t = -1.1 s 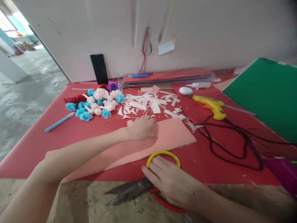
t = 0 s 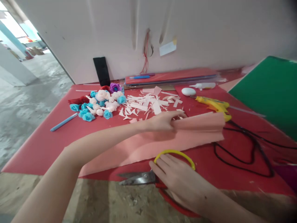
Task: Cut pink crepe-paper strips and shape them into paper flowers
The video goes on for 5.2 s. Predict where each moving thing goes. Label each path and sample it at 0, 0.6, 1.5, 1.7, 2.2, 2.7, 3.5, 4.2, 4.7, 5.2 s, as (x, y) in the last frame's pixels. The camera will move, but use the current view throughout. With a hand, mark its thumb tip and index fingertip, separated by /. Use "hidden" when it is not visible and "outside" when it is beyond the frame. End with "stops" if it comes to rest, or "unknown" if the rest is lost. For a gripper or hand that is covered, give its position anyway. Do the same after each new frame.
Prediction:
scissors with yellow and red handles: (157, 178) (157, 174) (166, 177) (176, 175) (188, 176) (189, 176) (160, 169) (141, 169) (132, 168) (134, 168)
long folded pink crepe paper: (151, 142) (145, 143) (145, 143) (145, 143) (148, 143) (148, 143) (140, 145) (129, 147) (126, 147) (126, 148)
left hand: (174, 131)/(186, 122) (139, 127)/(142, 128) (140, 160)/(140, 149) (139, 161)/(139, 152) (145, 157)/(144, 151) (143, 152)/(143, 151) (131, 147)/(133, 149) (117, 154)/(127, 156) stops
right hand: (164, 176)/(151, 164) (169, 174)/(152, 163) (181, 173)/(162, 162) (192, 175)/(173, 165) (202, 178)/(188, 168) (203, 180)/(188, 168) (170, 169)/(158, 155) (148, 169)/(140, 157) (132, 171)/(134, 158) (135, 171)/(137, 161)

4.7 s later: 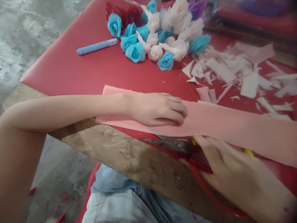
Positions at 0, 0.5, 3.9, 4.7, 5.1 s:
scissors with yellow and red handles: (190, 147) (191, 149) (167, 143) (156, 141) (156, 140)
long folded pink crepe paper: (193, 120) (192, 122) (181, 122) stops
left hand: (177, 122)/(180, 129) (177, 122)/(178, 130) (184, 120)/(197, 117) (179, 117)/(199, 110) (181, 118)/(199, 106)
right hand: (197, 154)/(194, 137) (197, 154)/(195, 141) (174, 145)/(168, 130) (167, 143)/(161, 130) (163, 140)/(160, 126)

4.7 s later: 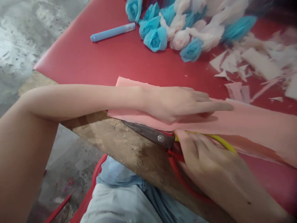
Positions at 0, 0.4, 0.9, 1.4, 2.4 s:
scissors with yellow and red handles: (173, 141) (173, 140) (163, 136) (162, 138) (151, 134)
left hand: (204, 117)/(231, 110) (207, 118)/(231, 105) (198, 116)/(227, 105) (199, 114)/(230, 104) (199, 112)/(230, 99)
right hand: (186, 144)/(179, 130) (181, 140)/(179, 125) (176, 136)/(168, 121) (179, 138)/(168, 124) (170, 135)/(158, 123)

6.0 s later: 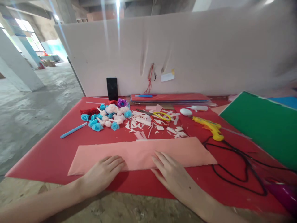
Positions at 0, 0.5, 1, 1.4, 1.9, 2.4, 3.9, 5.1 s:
long folded pink crepe paper: (142, 155) (141, 155) (138, 162) (138, 155) stops
single pink crepe-paper strip: hidden hidden (140, 150) (147, 139) (132, 133) (148, 139) (166, 133) (175, 140)
left hand: (116, 169)/(125, 164) (126, 163)/(130, 160) (128, 155)/(129, 160) (133, 134)/(143, 130) (132, 119)/(141, 107) (135, 97)/(144, 89) (138, 114)/(133, 102) (135, 112)/(139, 103)
right hand: (156, 164)/(151, 158) (147, 166)/(146, 159) (150, 156)/(147, 161) (159, 134)/(156, 125) (152, 131)/(155, 103) (168, 111)/(156, 117) (168, 128)/(165, 125) (178, 115)/(176, 120)

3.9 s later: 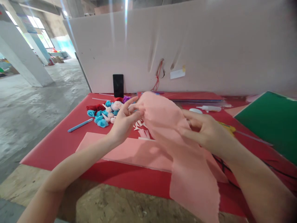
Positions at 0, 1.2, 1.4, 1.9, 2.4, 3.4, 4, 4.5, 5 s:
single pink crepe-paper strip: (174, 133) (184, 141) (178, 144) (172, 145) (180, 132) (159, 142) (160, 145) (159, 151) (160, 151)
left hand: (144, 112)/(140, 99) (142, 110)/(147, 100) (158, 130)/(160, 108) (167, 143)/(166, 137) (154, 152)/(154, 147) (125, 148)/(129, 143) (141, 152)/(141, 139) (132, 177)/(133, 182) (137, 172)/(144, 170)
right hand: (177, 127)/(173, 124) (190, 114)/(187, 120) (183, 119)/(179, 124) (174, 136)/(174, 119) unknown

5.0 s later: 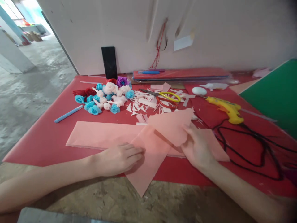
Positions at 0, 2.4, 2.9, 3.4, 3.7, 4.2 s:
single pink crepe-paper strip: (161, 136) (168, 144) (170, 144) (169, 146) (169, 146) (173, 143)
left hand: (137, 160)/(143, 157) (150, 154)/(150, 150) (155, 140)/(147, 144) (159, 145)/(153, 144) (158, 138)/(156, 138) (158, 145)/(158, 151)

